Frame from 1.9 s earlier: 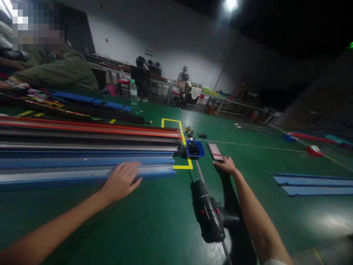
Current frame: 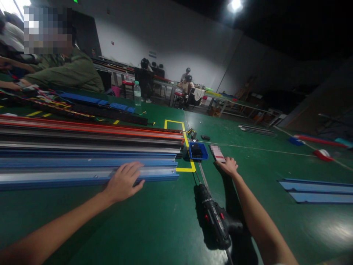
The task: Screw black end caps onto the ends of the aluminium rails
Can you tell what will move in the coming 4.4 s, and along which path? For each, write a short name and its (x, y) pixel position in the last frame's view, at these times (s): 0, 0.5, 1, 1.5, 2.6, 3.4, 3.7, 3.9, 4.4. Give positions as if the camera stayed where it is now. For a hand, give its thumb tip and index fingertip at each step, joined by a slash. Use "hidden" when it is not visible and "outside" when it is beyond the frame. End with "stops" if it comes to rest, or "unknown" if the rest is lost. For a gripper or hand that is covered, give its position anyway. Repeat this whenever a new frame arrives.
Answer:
right hand: (216, 160)/(224, 159) (215, 159)/(222, 158) (215, 159)/(223, 158) (214, 160)/(222, 158) (214, 159)/(222, 158) (212, 158)/(223, 158) (210, 156)/(222, 154) (212, 155)/(221, 153) (215, 153)/(220, 152)

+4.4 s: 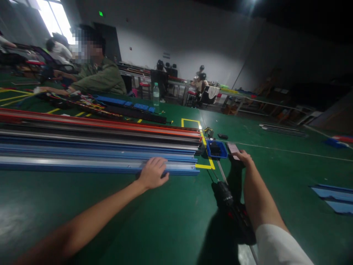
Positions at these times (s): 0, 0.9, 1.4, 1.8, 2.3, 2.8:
left hand: (167, 173)/(166, 168) (166, 177)/(165, 172) (165, 177)/(163, 172) (161, 176)/(162, 171) (158, 175)/(158, 163) (153, 178)/(157, 165)

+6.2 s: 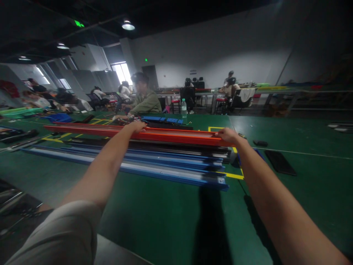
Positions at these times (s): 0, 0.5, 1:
orange-edged aluminium rail: (124, 133) (118, 138) (112, 143)
left hand: (146, 132)/(147, 129) (142, 137)/(141, 135) (137, 140)/(136, 140)
right hand: (216, 134)/(216, 136) (216, 138)/(216, 141) (216, 144)/(216, 147)

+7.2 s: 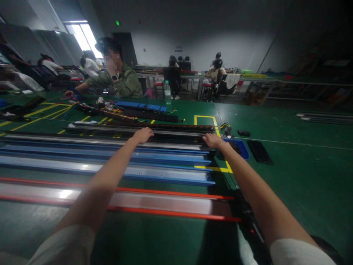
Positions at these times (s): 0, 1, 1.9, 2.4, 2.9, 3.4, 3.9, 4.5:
blue aluminium rail: (97, 153) (97, 153) (97, 153) (97, 153) (97, 153) (79, 153) (83, 154) (89, 152)
black aluminium rail: (99, 142) (102, 143) (106, 138) (102, 138) (78, 152) stops
left hand: (154, 135)/(151, 133) (136, 139)/(136, 140) (138, 136)/(138, 135) (139, 134)/(138, 135) (131, 146)/(129, 145) (117, 148)/(118, 149) (126, 147)/(127, 148) (132, 143)/(135, 139)

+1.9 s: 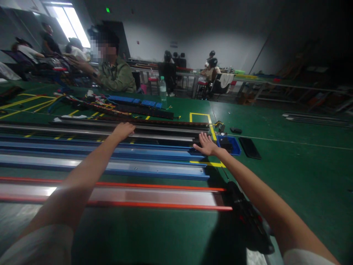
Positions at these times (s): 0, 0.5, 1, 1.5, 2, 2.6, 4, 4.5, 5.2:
blue aluminium rail: (77, 165) (77, 165) (77, 165) (77, 165) (77, 165) (77, 165) (77, 165) (33, 182) (58, 171)
blue aluminium rail: (91, 150) (91, 150) (91, 150) (69, 148) (74, 150) (80, 147) (81, 142) (94, 145) (94, 145)
black aluminium rail: (99, 132) (98, 131) (86, 137) stops
left hand: (132, 132)/(133, 131) (134, 130)/(132, 131) (125, 142)/(123, 141) (110, 144)/(112, 146) (120, 143)/(121, 145) (126, 138)/(129, 135) (131, 141)/(130, 138) (120, 159)/(119, 157) (128, 156)/(125, 154)

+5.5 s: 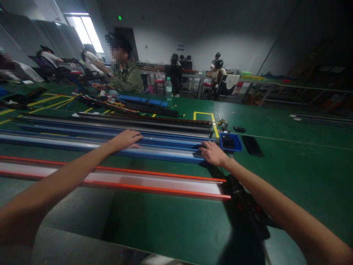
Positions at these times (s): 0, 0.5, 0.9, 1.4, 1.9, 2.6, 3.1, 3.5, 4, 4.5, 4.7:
orange-edged aluminium rail: (94, 177) (94, 177) (94, 177) (103, 185) (97, 176) (78, 173) (92, 173) (104, 170) (96, 171) (104, 170) (103, 171)
blue aluminium rail: (85, 147) (97, 143) (96, 142) (107, 145) stops
black end cap: hidden hidden hidden hidden hidden (227, 144) (193, 178) (192, 169) (191, 173) stops
left hand: (139, 146)/(141, 139) (143, 143)/(145, 132) (143, 142)/(147, 130) (180, 200)/(179, 168) (151, 193)/(153, 175) (138, 176)/(145, 162) (183, 194)/(183, 175) (184, 193)/(186, 172) stops
right hand: (202, 153)/(198, 151) (201, 149)/(198, 138) (201, 148)/(199, 139) (224, 141)/(223, 137) (227, 142)/(224, 141) (229, 139)/(225, 137) (195, 174)/(196, 176) (197, 169)/(198, 169) (198, 175)/(198, 176) (197, 178)/(197, 180) (197, 181)/(196, 180)

